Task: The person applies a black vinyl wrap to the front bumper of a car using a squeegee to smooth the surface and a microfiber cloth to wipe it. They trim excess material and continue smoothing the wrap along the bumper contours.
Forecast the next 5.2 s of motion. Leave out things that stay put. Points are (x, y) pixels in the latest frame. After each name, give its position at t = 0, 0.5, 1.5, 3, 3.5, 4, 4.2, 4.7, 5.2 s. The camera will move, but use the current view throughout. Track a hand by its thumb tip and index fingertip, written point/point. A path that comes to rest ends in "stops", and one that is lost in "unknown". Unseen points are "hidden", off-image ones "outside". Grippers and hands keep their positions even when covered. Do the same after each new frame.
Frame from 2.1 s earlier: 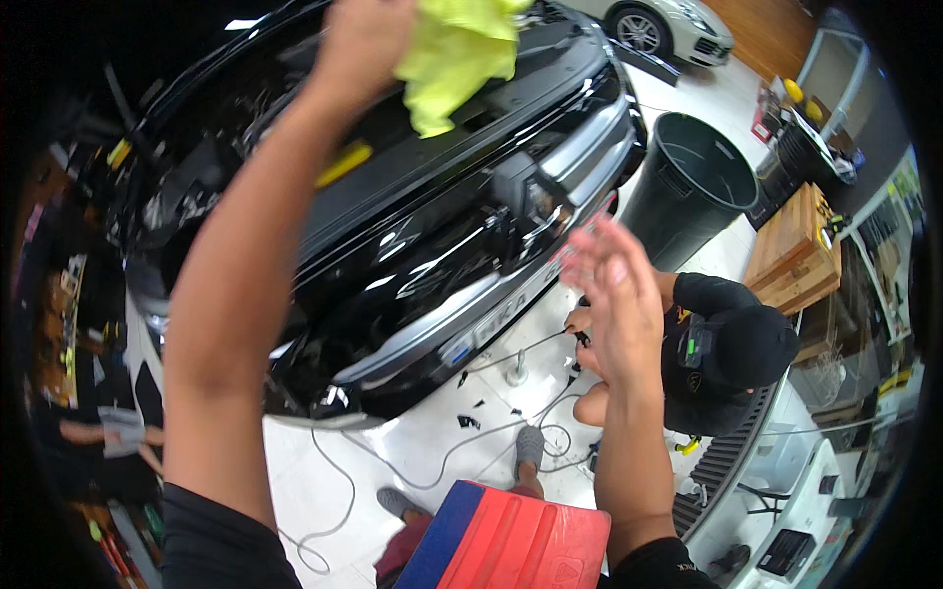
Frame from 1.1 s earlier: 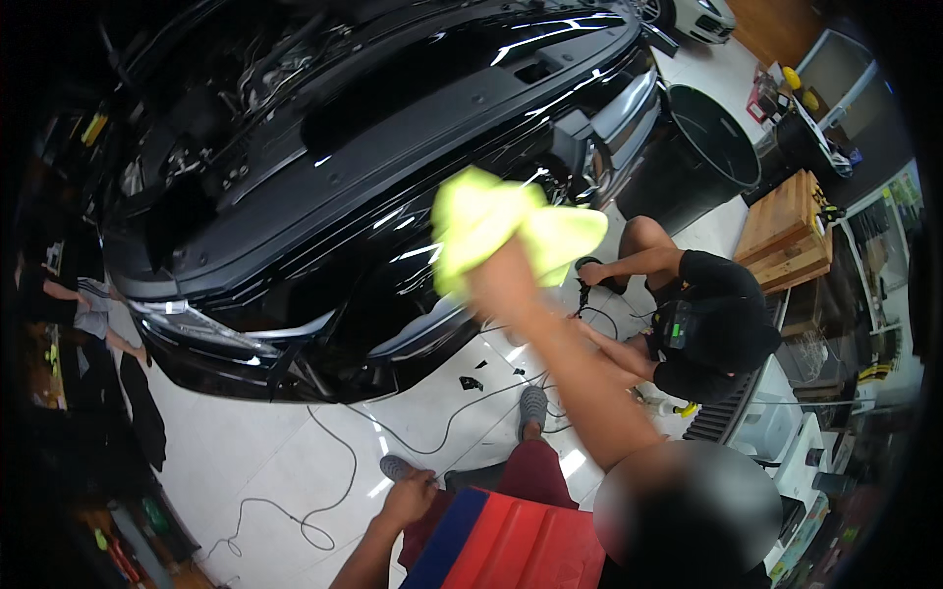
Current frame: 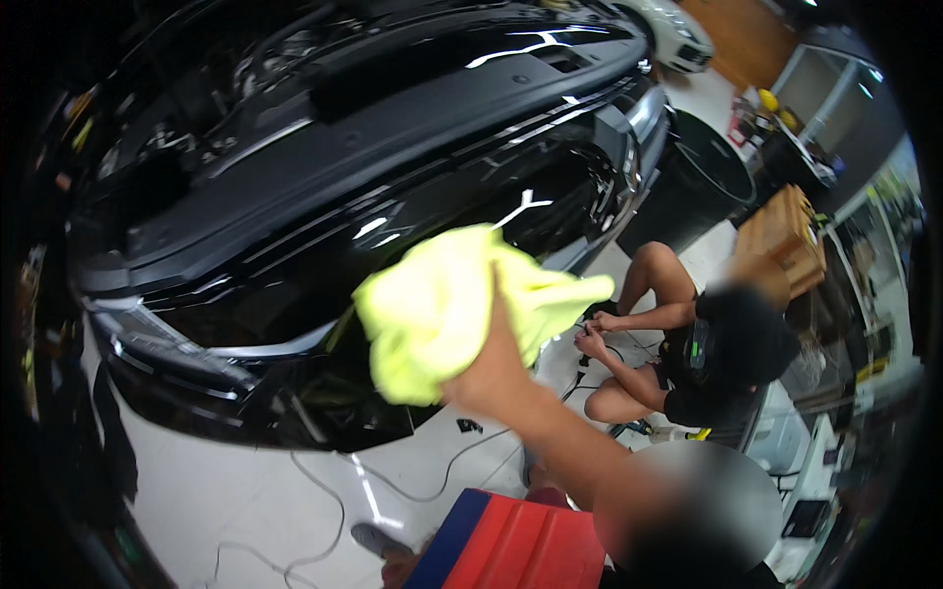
yellow microfiber cloth: (457, 309) (432, 446) (540, 446) (394, 508) stops
red squeegee with blue edge: (508, 543) (508, 543) (508, 543) (481, 412) (485, 403) (472, 398) (474, 397) (535, 341) (541, 391)
black vinyl wrap sheet: (471, 214) (471, 214) (471, 214) (471, 214) (431, 270) (421, 286) (418, 297) (422, 305) (431, 279)
left hand: (449, 524)/(442, 518) (458, 487)/(451, 479) (469, 482)/(463, 471) (315, 384)/(287, 333) (328, 388)/(327, 368) (271, 407)/(269, 358) (285, 445)/(277, 401) (275, 447)/(254, 405) (337, 349)/(330, 343)
right hand: (420, 347)/(456, 266) (434, 470)/(426, 450) (515, 501)/(524, 482) (483, 418)/(473, 408) (501, 403)/(485, 395) (489, 402)/(478, 383) (493, 404)/(481, 385) (546, 367)/(545, 330) (580, 407)/(514, 350)

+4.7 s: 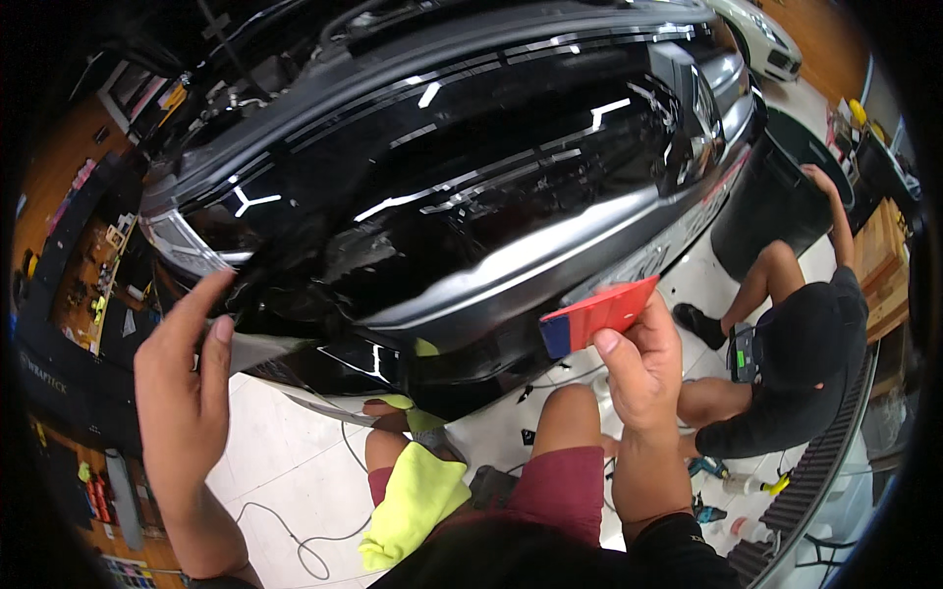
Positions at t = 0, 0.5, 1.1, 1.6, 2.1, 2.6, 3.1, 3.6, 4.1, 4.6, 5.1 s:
red squeegee with blue edge: (597, 317) (610, 384) (590, 438) (594, 315) (393, 297) (357, 279) (356, 301) (454, 340) (349, 426) (251, 457) (250, 497)
black vinyl wrap sheet: (442, 228) (481, 222) (482, 210) (462, 216) (400, 207) (378, 223) (343, 246) (378, 257) (358, 269) (377, 239) (407, 272)
left hand: (228, 330)/(223, 280) (327, 251)/(320, 241) (340, 282)/(345, 260) (300, 283)/(302, 254) (255, 332)/(248, 305) (242, 268)/(242, 264) (228, 300)/(229, 282) (230, 289)/(239, 276) (204, 314)/(223, 296) (92, 317)/(143, 278) (113, 286)/(161, 247)
right hand: (598, 339)/(601, 290) (637, 406)/(571, 327) (626, 468)/(544, 399) (574, 328)/(545, 255) (451, 301)/(393, 251) (412, 285)/(381, 233) (431, 316)/(373, 258) (474, 320)/(475, 283) (366, 368)/(374, 304) (317, 393)/(289, 362) (357, 495)/(284, 466)

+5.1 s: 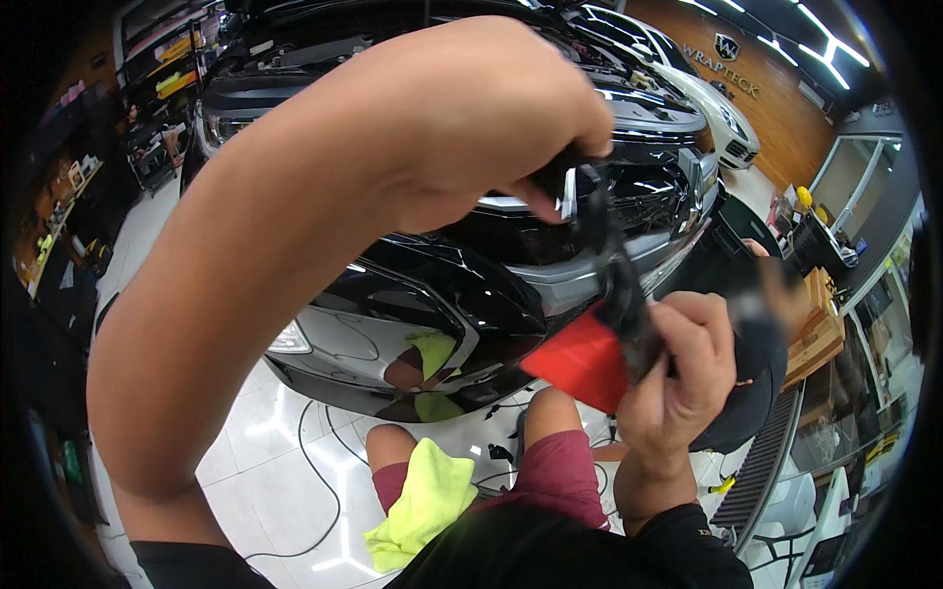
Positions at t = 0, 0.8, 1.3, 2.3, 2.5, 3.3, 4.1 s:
red squeegee with blue edge: (584, 361) (425, 356) (380, 319) (384, 325) (480, 408) (645, 197) (549, 214)
black vinyl wrap sheet: (607, 236) (522, 215) (518, 207) (519, 201) (518, 204) (569, 201) (517, 201)
left hand: (606, 146)/(598, 149) (422, 164)/(426, 162) (380, 178)/(378, 179) (378, 176)/(365, 167) (372, 179)/(360, 166) (549, 166)/(554, 149) (504, 283)/(506, 257)
right hand: (647, 336)/(636, 307) (460, 330)/(467, 306) (399, 300)/(409, 296) (388, 294)/(401, 262) (468, 393)/(457, 345) (656, 223)/(653, 195) (575, 241)/(564, 210)

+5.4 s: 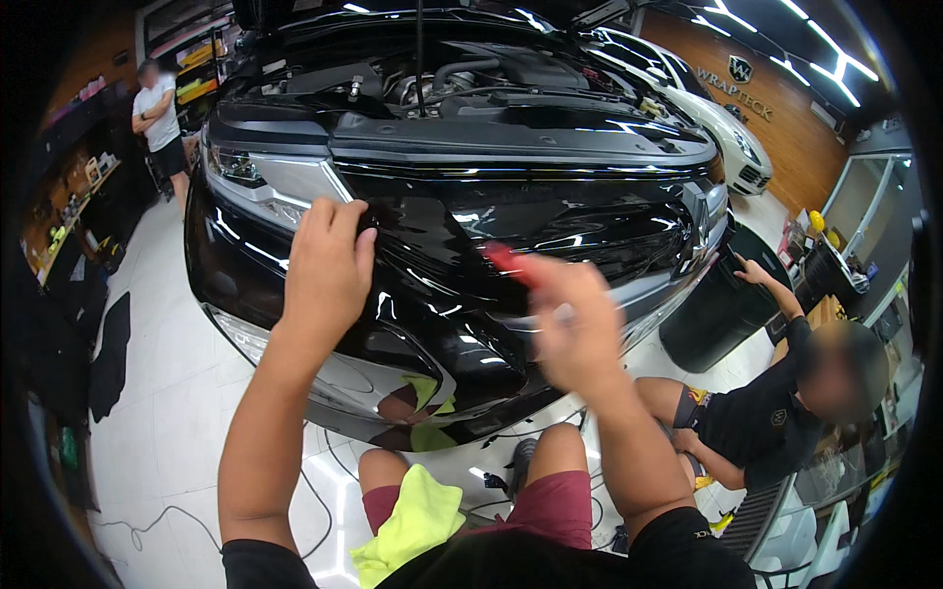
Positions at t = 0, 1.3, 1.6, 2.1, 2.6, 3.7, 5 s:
red squeegee with blue edge: (505, 261) (651, 233) (614, 253) (630, 346) (628, 340) (650, 348) (680, 234)
black vinyl wrap sheet: (479, 243) (531, 249) (549, 242) (567, 241) (568, 246) (536, 252) (533, 250)
left hand: (370, 232)/(364, 204) (353, 219)/(349, 203) (545, 310)/(556, 286) (564, 309)/(572, 289) (570, 314)/(577, 298) (561, 299)/(573, 301) (551, 294)/(564, 301)
right hand: (551, 297)/(546, 267) (657, 250)/(656, 232) (640, 270)/(636, 255) (626, 288)/(602, 291) (614, 285)/(612, 301) (632, 293)/(627, 299) (682, 249)/(684, 236)

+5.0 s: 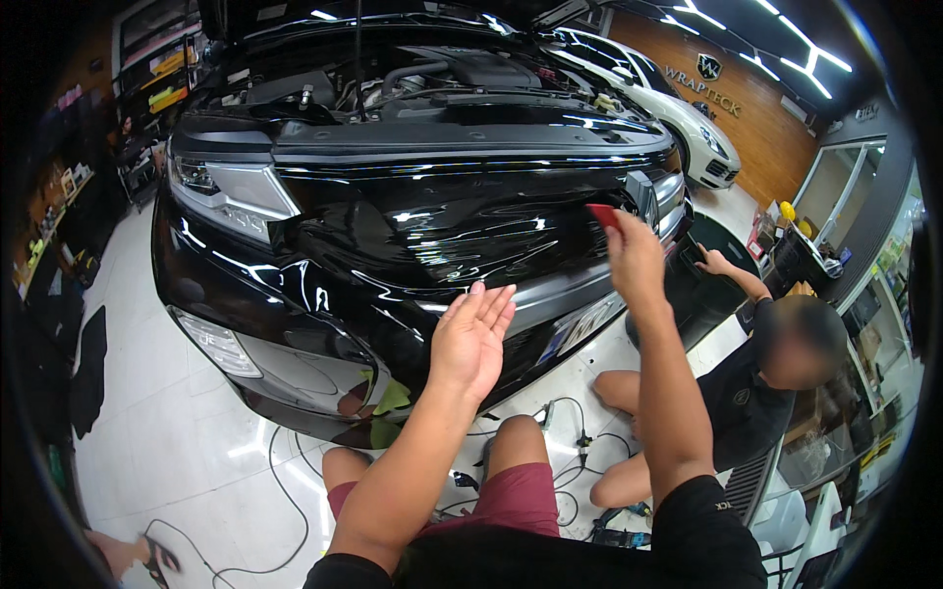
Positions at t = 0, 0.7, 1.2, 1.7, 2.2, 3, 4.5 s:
red squeegee with blue edge: (604, 218) (495, 229) (445, 229) (397, 229) (392, 233) (331, 219) (475, 266)
black vinyl wrap sheet: (449, 243) (426, 244) (410, 255) (384, 267) (386, 248) (389, 222) (501, 226)
left hand: (470, 284)/(484, 291) (450, 276)/(469, 284) (428, 273)/(444, 287) (426, 298)/(441, 299) (313, 274)/(311, 266) (285, 244)/(285, 233) (463, 223)/(476, 196)
right hand: (607, 232)/(608, 220) (491, 238)/(507, 227) (447, 237)/(469, 228) (406, 237)/(430, 229) (393, 240)/(415, 240) (337, 238)/(356, 233) (487, 283)/(481, 250)

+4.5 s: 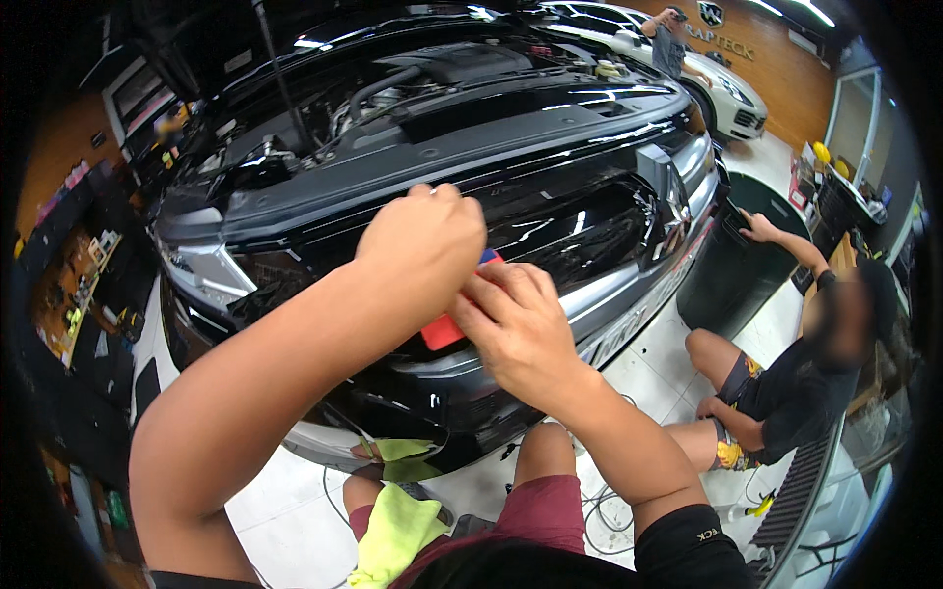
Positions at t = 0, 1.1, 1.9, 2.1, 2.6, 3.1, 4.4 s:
yellow microfiber cloth: hidden (327, 494) (263, 362) (249, 375) (318, 363) (350, 181) (332, 178)
red squeegee with blue edge: (454, 312) (523, 78) (691, 245) (646, 214) (525, 320) (596, 302) (603, 311)
black vinyl wrap sheet: (479, 258) (398, 302) (398, 302) (398, 302) (398, 302) (398, 302) (498, 289)
left hand: (442, 257)/(450, 223) (330, 507)/(324, 484) (282, 366)/(288, 324) (250, 362)/(248, 323) (299, 364)/(307, 323) (384, 127)/(393, 99) (529, 300)/(538, 302)
right hand: (473, 330)/(459, 293) (544, 85)/(539, 73) (703, 246)/(696, 230) (654, 228)/(655, 214) (552, 337)/(549, 313) (587, 261)/(582, 271) (579, 274)/(576, 285)

